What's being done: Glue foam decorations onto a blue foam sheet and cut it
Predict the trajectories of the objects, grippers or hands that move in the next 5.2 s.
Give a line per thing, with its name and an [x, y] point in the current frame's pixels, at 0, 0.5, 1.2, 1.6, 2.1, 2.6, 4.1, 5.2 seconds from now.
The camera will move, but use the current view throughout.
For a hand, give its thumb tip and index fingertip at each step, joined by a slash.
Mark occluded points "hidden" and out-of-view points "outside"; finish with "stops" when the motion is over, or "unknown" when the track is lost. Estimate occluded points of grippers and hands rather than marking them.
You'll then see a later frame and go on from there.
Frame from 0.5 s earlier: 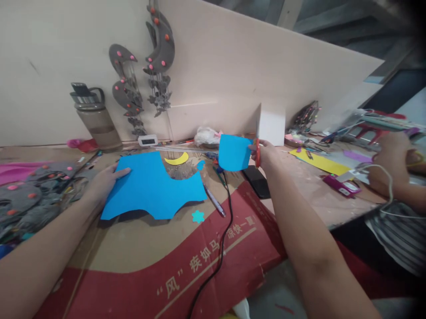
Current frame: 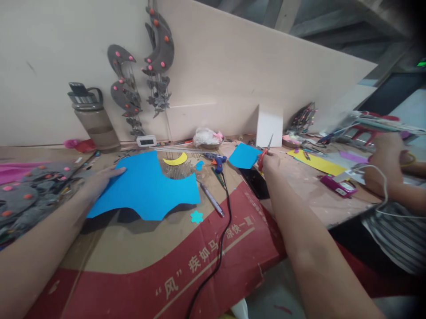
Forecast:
large blue foam sheet: [149, 191] [146, 195] [149, 191] [147, 187] hidden hidden [148, 193] [147, 205]
small blue foam piece: [235, 149] [237, 146] [200, 156] [179, 161] stops
red and yellow scissors: [256, 146] [257, 140] hidden hidden [262, 162] [262, 172] [260, 175] [260, 175]
light purple pen: [212, 198] [212, 198] [212, 198] [212, 198] [212, 198] [212, 198] [201, 208] [192, 209]

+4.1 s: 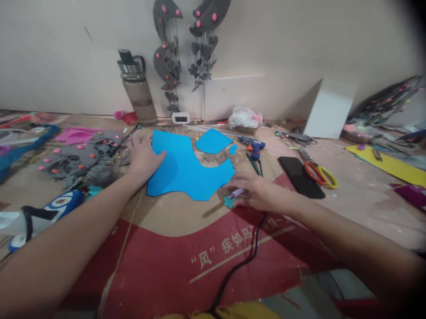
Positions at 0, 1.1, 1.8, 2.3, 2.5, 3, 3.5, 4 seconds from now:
large blue foam sheet: [181, 169] [182, 180] [180, 182] [180, 182] [180, 182] [179, 182] [180, 183] [175, 201]
light purple pen: [236, 193] [224, 193] [227, 190] [233, 195] [234, 198] [238, 199] [242, 201] [246, 180]
left hand: [166, 151]/[158, 138] [205, 193]/[201, 177] [215, 196]/[217, 186] [206, 177]/[213, 177] [202, 173]/[208, 171] [222, 200]/[223, 185] [221, 195]/[219, 180] [224, 203]/[222, 174]
right hand: [233, 202]/[224, 195] [232, 211]/[226, 201] [232, 209]/[232, 199] [231, 211]/[235, 203] [235, 207]/[234, 204] [240, 206]/[237, 205] [247, 202]/[239, 205] [239, 187]/[244, 192]

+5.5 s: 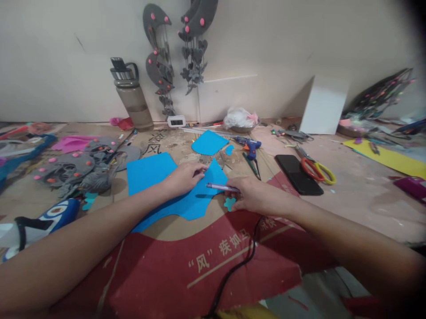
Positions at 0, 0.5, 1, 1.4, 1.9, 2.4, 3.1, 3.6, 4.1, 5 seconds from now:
light purple pen: [223, 188] [228, 169] [226, 173] [255, 150] [248, 158] [246, 163] [239, 169] [252, 156] [246, 159] [245, 159]
small teal flower cutout: [230, 204] [217, 174] [215, 180] [218, 181] stops
left hand: [203, 175]/[211, 171] [208, 176]/[211, 176] [207, 185]/[212, 187] [211, 191]/[218, 188] [211, 190]/[219, 188] [211, 190]/[219, 189] [207, 188]/[219, 186] [207, 190]/[219, 187] stops
right hand: [233, 208]/[231, 200] [220, 172]/[226, 175] [219, 181]/[224, 181] [248, 146]/[238, 158] [234, 157]/[233, 163] [227, 166]/[228, 167] [223, 172]/[223, 175] [239, 154]/[237, 162] [229, 162]/[230, 167] [228, 163]/[228, 168]

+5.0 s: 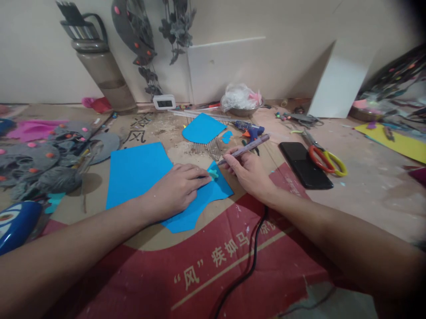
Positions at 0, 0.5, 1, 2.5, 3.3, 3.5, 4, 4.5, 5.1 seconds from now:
light purple pen: [244, 149] [240, 140] [230, 145] hidden [232, 158] [230, 156] [236, 152] [236, 146] [228, 151]
right hand: [224, 154]/[224, 160] [215, 150]/[218, 155] [213, 158]/[214, 159] unknown

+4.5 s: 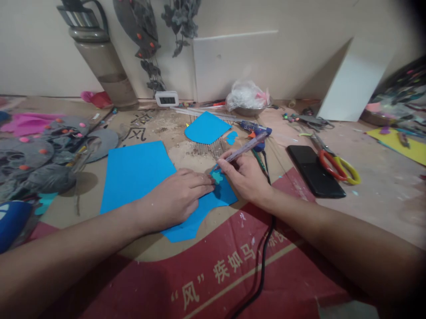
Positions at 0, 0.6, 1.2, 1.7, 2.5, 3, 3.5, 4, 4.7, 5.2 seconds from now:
light purple pen: [243, 149] [234, 154] [234, 153] [234, 153] [234, 153] [233, 153] [234, 151] [244, 147] [237, 170] [245, 167]
right hand: [219, 160]/[219, 165] [214, 165]/[214, 169] [213, 166]/[213, 170] [213, 166]/[213, 171] [215, 165]/[215, 169] [215, 165]/[215, 169] [216, 164]/[215, 168] [220, 155]/[219, 161] [215, 173]/[218, 166] [222, 160]/[222, 158]

